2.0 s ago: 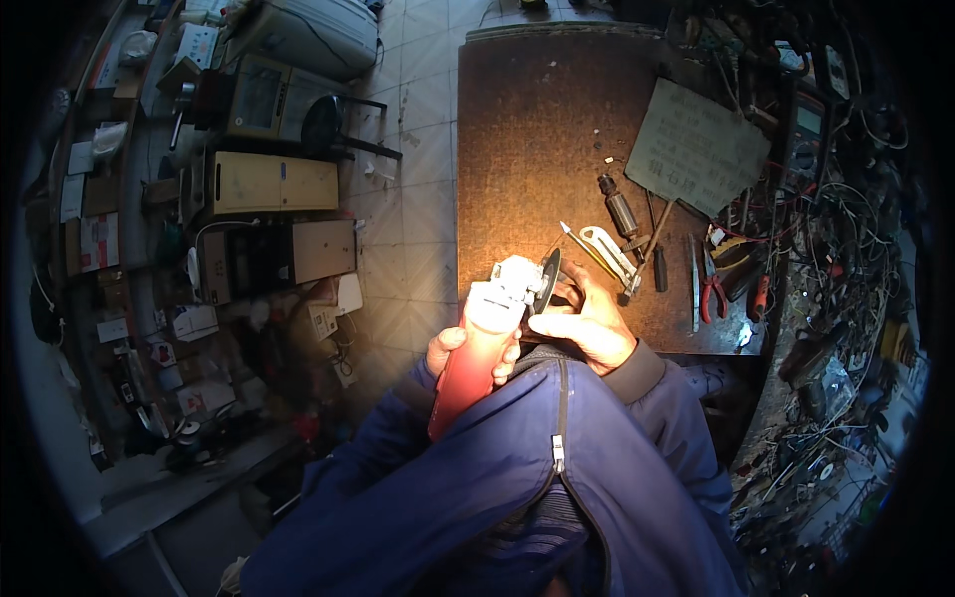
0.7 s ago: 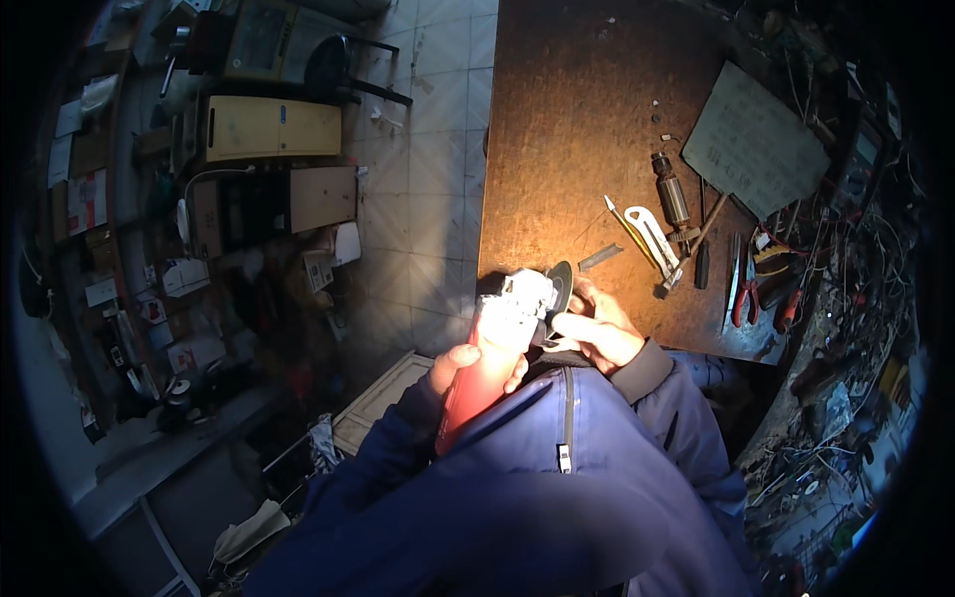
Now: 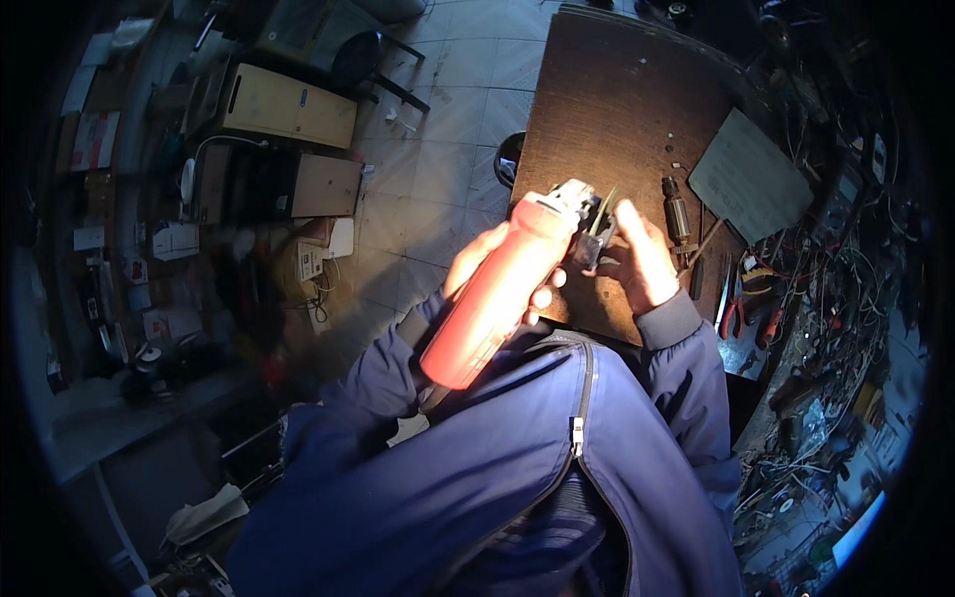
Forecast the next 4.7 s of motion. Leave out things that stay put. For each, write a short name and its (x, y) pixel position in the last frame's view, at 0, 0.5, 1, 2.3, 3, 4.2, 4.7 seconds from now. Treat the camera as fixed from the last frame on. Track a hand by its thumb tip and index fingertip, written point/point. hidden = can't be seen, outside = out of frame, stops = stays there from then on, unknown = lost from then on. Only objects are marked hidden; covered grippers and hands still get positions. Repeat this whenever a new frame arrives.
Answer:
red angle grinder: (518, 272) (536, 285) (550, 303) (560, 300) (563, 239) (563, 204) (561, 205)
left hand: (497, 218)/(562, 245) (498, 236)/(573, 264) (529, 269)/(591, 298) (524, 265)/(587, 288) (561, 256)/(571, 234) (574, 219)/(552, 202) (572, 221)/(553, 201)
right hand: (617, 201)/(599, 206) (624, 201)/(633, 196) (643, 229)/(632, 199) (670, 243)/(653, 249) (656, 321)/(660, 320) (765, 223)/(799, 228) (769, 218)/(781, 222)

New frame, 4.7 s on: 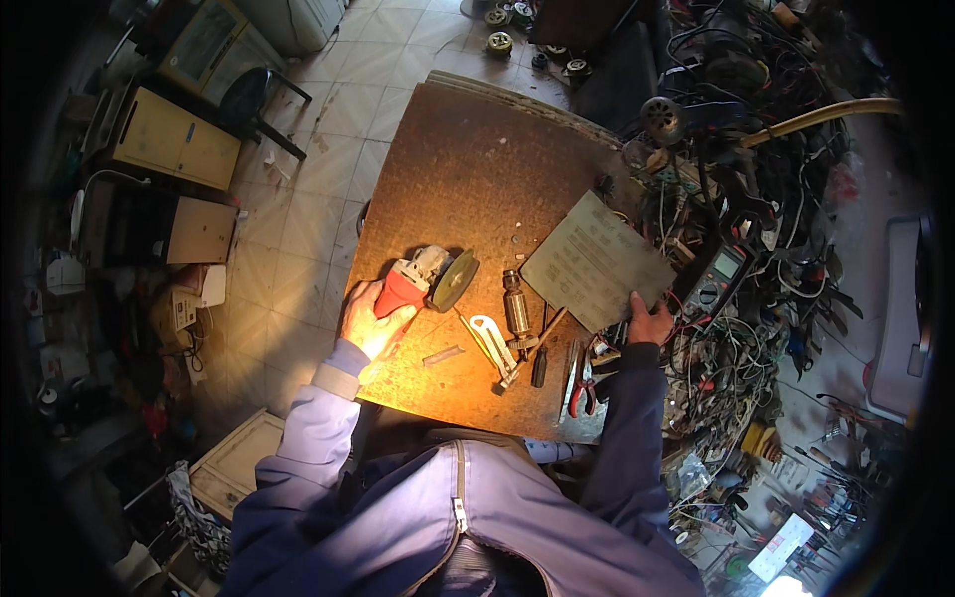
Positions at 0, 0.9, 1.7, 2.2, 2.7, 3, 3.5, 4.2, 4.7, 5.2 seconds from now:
green rectangular board: (597, 263) (693, 370) stops
small metal part: hidden (554, 290) (557, 290) (545, 301) (514, 342) (506, 350) (510, 369) (517, 384) (499, 396) (507, 392)
left hand: (411, 311)/(395, 287) (408, 310)/(391, 284) (408, 312)/(397, 291) (410, 311)/(394, 287) (412, 303)/(394, 283) (415, 301)/(393, 278) (414, 296)/(403, 284) (401, 301)/(391, 272) (480, 401)/(491, 370) (490, 397)/(494, 371)
right hand: (633, 293)/(647, 294) (692, 383)/(702, 379) (555, 297)/(566, 287) (547, 314)/(550, 299) (507, 353)/(516, 332) (500, 358)/(511, 339) (501, 375)/(519, 355) (506, 387)/(521, 366) (500, 403)/(502, 381) (509, 401)/(507, 375)

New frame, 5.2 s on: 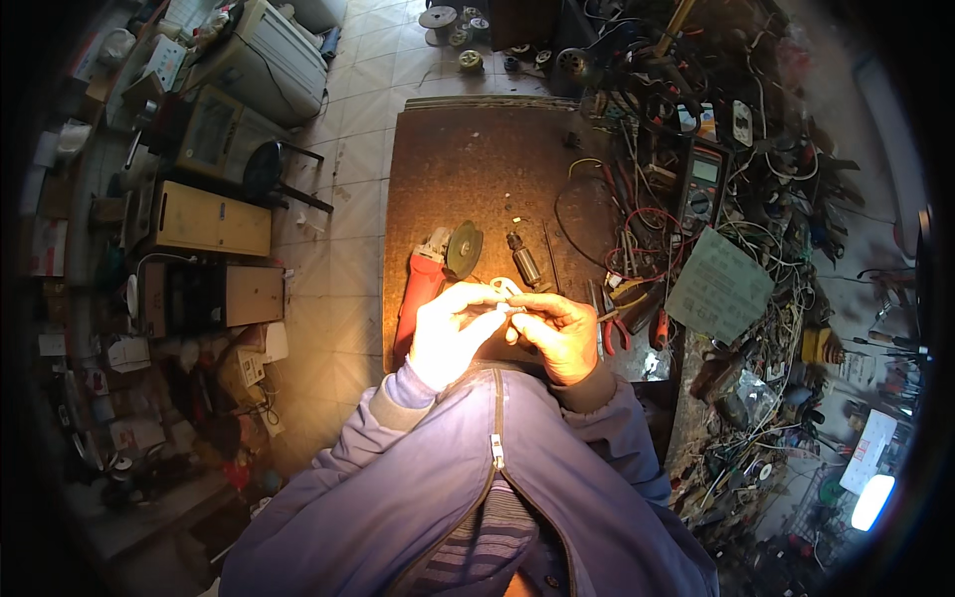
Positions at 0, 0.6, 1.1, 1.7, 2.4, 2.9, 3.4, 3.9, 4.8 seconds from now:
small metal part: (506, 307) (522, 312) (481, 316) (458, 348) (530, 316) (519, 316) (526, 312) (539, 303) hidden
small metal part: (516, 218) (516, 218) (516, 218) (525, 251) (541, 314) (527, 314) (540, 310) (554, 303) (523, 311)
left hand: (499, 320)/(497, 298) (526, 324)/(519, 304) (482, 330)/(476, 314) (456, 357)/(449, 345) (528, 329)/(528, 307) (517, 330)/(516, 311) (514, 316)/(530, 308) (528, 309)/(538, 304) (492, 312)/(489, 308)
right hand: (517, 323)/(509, 300) (526, 321)/(511, 305) (541, 278)/(545, 272) (524, 224)/(524, 212) (540, 327)/(539, 309) (528, 326)/(528, 309) (543, 318)/(542, 306) (558, 305)/(548, 303) (525, 310)/(524, 306)

